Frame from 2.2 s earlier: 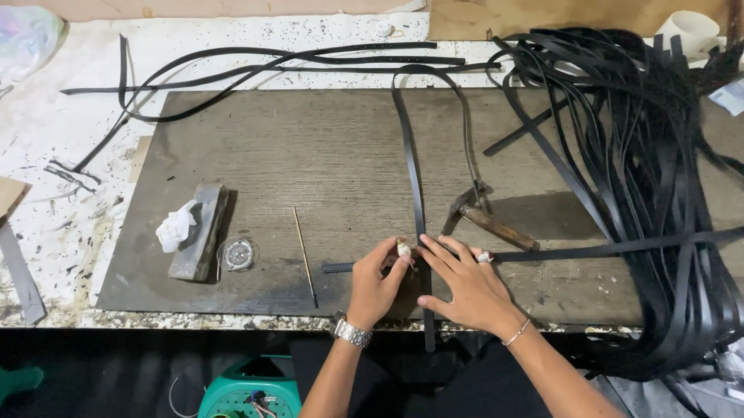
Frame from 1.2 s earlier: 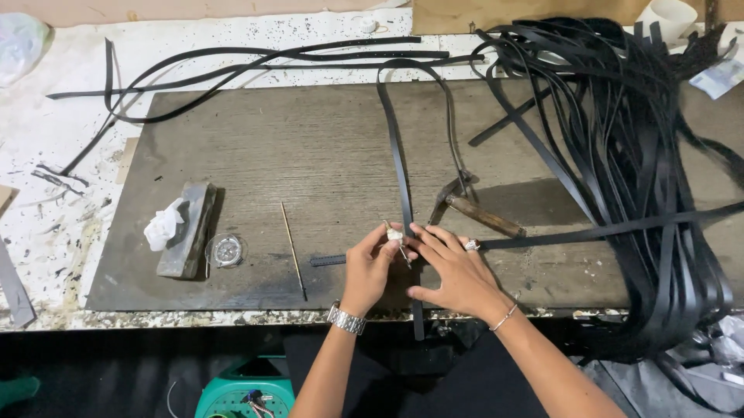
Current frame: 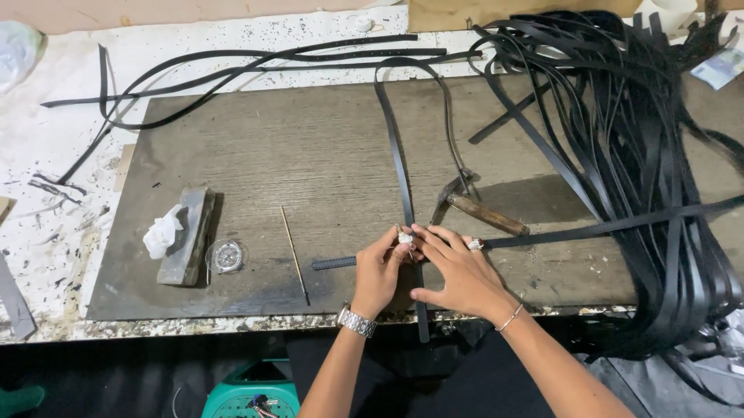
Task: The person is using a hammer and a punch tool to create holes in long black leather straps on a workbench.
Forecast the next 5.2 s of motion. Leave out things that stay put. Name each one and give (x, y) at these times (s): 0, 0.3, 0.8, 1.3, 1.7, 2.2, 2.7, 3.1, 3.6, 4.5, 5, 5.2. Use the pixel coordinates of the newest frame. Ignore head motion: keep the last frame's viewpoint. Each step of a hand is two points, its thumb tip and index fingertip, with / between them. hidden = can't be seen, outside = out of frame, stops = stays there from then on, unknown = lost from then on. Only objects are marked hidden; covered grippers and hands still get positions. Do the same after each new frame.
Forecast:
wooden-handled hammer: (474, 208) (474, 208) (479, 210) (477, 212) (461, 253) (481, 223) (489, 201) (489, 201) (489, 201) (489, 201) (494, 193) (478, 213)
metal punch with white-wrapped top: (407, 242) (413, 247) (422, 260) (419, 259) (421, 262) (421, 264) (422, 258) (391, 242) (404, 248) (411, 251) (416, 257) (416, 259)
left hand: (411, 244)/(408, 223) (416, 251)/(412, 227) (426, 266)/(427, 243) (424, 266)/(425, 244) (421, 269)/(426, 244) (426, 268)/(427, 246) (424, 264)/(423, 241) (385, 241)/(389, 226) (408, 251)/(410, 234) (411, 257)/(410, 234) (420, 263)/(422, 241) (421, 265)/(426, 246)
right hand: (406, 300)/(419, 250) (411, 299)/(416, 247) (476, 224)/(491, 201) (484, 226)/(486, 229) (477, 279)/(479, 264) (481, 244)/(496, 229) (429, 272)/(421, 239) (411, 297)/(412, 252) (410, 300)/(423, 258) (412, 297)/(418, 251) (492, 204)/(506, 204) (481, 235)/(488, 246)

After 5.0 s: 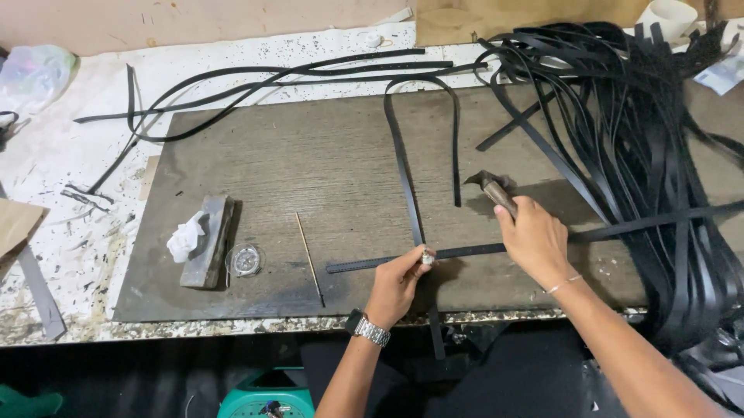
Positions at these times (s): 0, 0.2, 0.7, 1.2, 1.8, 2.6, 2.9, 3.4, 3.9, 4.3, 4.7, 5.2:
wooden-handled hammer: (501, 197) (486, 214) (464, 259) (502, 202) (501, 209) (501, 209) (501, 207) (491, 224) (474, 253) (504, 211) stops
metal punch with white-wrapped top: (427, 259) (426, 261) (429, 264) (429, 262) (399, 244) (417, 252) (425, 259) (425, 262) (428, 263) (426, 263) (425, 261) (406, 247)
left hand: (430, 265)/(432, 243) (431, 267)/(435, 249) (430, 269)/(436, 243) (431, 267)/(432, 244) (399, 244)/(396, 228) (421, 257)/(417, 235) (429, 265)/(427, 243) (429, 269)/(429, 247) (425, 270)/(430, 246) (427, 269)/(432, 252) (426, 268)/(422, 247) (407, 247)/(412, 240)
right hand: (499, 208)/(514, 208) (489, 237)/(496, 247) (469, 278)/(471, 281) (503, 221)/(519, 210) (423, 288)/(424, 256) (423, 298)/(427, 257) (490, 230)/(515, 201) (488, 247)/(492, 238) (476, 283)/(480, 265) (505, 231)/(518, 215) (434, 278)/(428, 247) (422, 299)/(420, 260)

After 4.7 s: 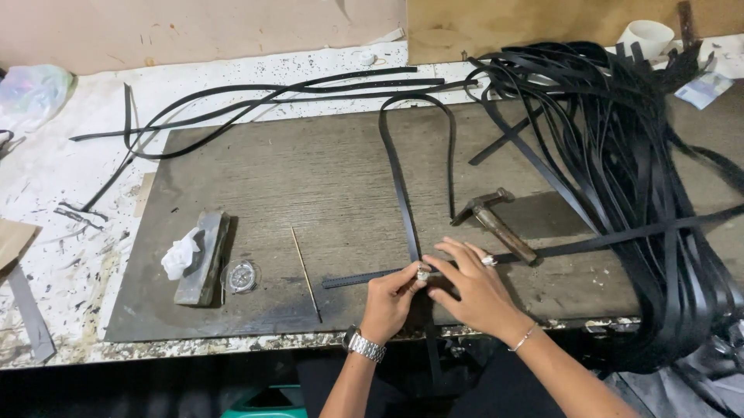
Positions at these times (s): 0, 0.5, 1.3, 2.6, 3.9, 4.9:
metal punch with white-wrapped top: (422, 275) (403, 261) (405, 261) (421, 272) (423, 275) (407, 263)
left hand: (423, 282)/(419, 261) (404, 262)/(408, 254) (408, 263)/(411, 253) (425, 277)/(424, 259) (427, 281)/(424, 258) (408, 267)/(406, 252)
right hand: (431, 292)/(425, 261) (420, 313)/(417, 274) (421, 311)/(421, 271) (501, 235)/(515, 225) (498, 239)/(507, 223) (414, 311)/(425, 273)

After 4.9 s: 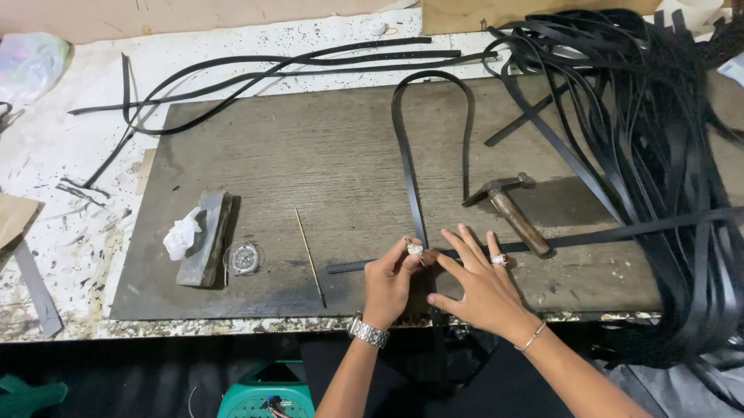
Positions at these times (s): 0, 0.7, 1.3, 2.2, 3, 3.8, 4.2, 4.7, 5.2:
wooden-handled hammer: (510, 212) (510, 212) (513, 207) (468, 262) (521, 210) stops
metal punch with white-wrapped top: (416, 251) (419, 250) (433, 259) (432, 265) (429, 258) (415, 249) (417, 250) (421, 253) (431, 260)
left hand: (418, 254)/(416, 239) (421, 255)/(419, 236) (431, 265)/(431, 242) (431, 268)/(437, 246) (431, 263)/(428, 241) (415, 253)/(412, 232) (419, 255)/(414, 234) (425, 259)/(422, 236) (432, 264)/(433, 243)
right hand: (422, 300)/(435, 260) (423, 300)/(437, 261) (517, 229)/(537, 219) (483, 291)/(488, 301) (434, 283)/(428, 246) (425, 299)/(437, 263) (425, 299)/(438, 264) (427, 298)/(436, 253) (523, 227)/(541, 216)

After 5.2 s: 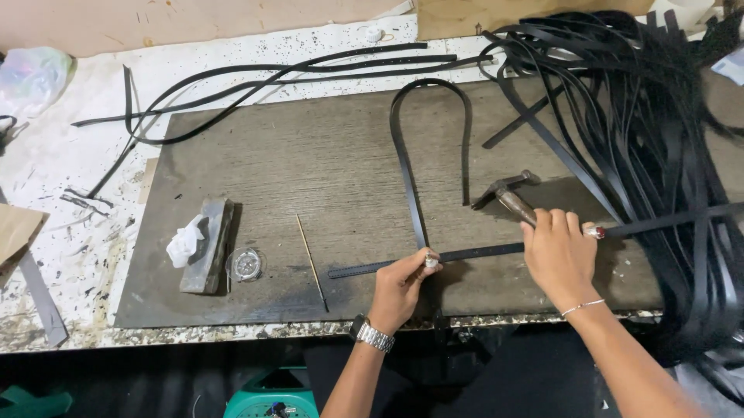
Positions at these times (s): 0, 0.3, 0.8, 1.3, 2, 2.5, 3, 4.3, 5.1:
wooden-handled hammer: (518, 208) (485, 239) (484, 258) (511, 210) (515, 216) (515, 216) (515, 216) (470, 265) (521, 213)
metal punch with white-wrapped top: (431, 262) (431, 263) (432, 263) (431, 262) (402, 247) (418, 254) (425, 259) (432, 265) (415, 255)
left hand: (433, 267)/(433, 245) (425, 269)/(432, 246) (429, 271)/(433, 247) (434, 268)/(435, 245) (400, 246)/(402, 232) (424, 257)/(419, 235) (431, 263)/(429, 241) (433, 271)/(434, 248) (418, 255)/(419, 240)
right hand: (522, 228)/(540, 217) (496, 268)/(496, 271) (494, 290)/(493, 296) (516, 230)/(529, 221) (426, 305)/(430, 262) (427, 307)/(437, 262) (427, 306)/(435, 258) (474, 286)/(478, 295) (428, 287)/(432, 256)

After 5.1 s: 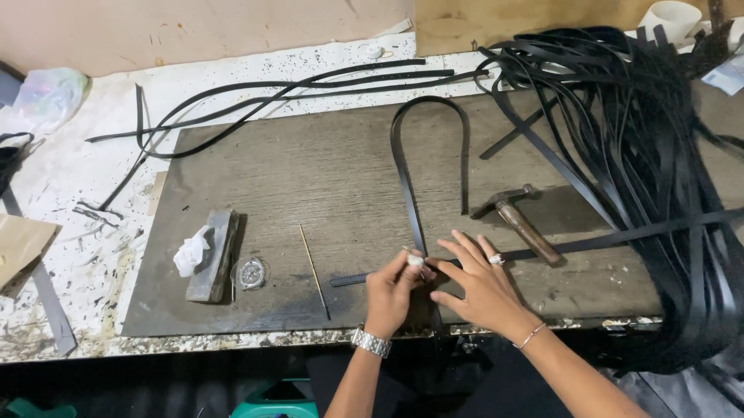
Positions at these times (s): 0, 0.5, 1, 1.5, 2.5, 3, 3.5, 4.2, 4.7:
wooden-handled hammer: (520, 223) (520, 223) (520, 223) (515, 220) (462, 275) (508, 217) (517, 224) stops
metal punch with white-wrapped top: (416, 264) (414, 262) (417, 263) (426, 270) (431, 277) (428, 273) (394, 258) (412, 262) (419, 266)
left hand: (419, 264)/(420, 249) (413, 262)/(415, 250) (418, 265)/(421, 251) (427, 274)/(425, 253) (431, 280)/(433, 257) (431, 278)/(433, 258) (391, 256)/(395, 244) (415, 265)/(418, 257) (420, 270)/(423, 259)
right hand: (429, 296)/(433, 265) (430, 312)/(431, 275) (431, 313)/(434, 278) (513, 238)/(531, 224) (466, 294)/(466, 299) (512, 242)/(522, 219) (425, 309)/(423, 262) (426, 313)/(428, 269) (429, 306)/(435, 260)

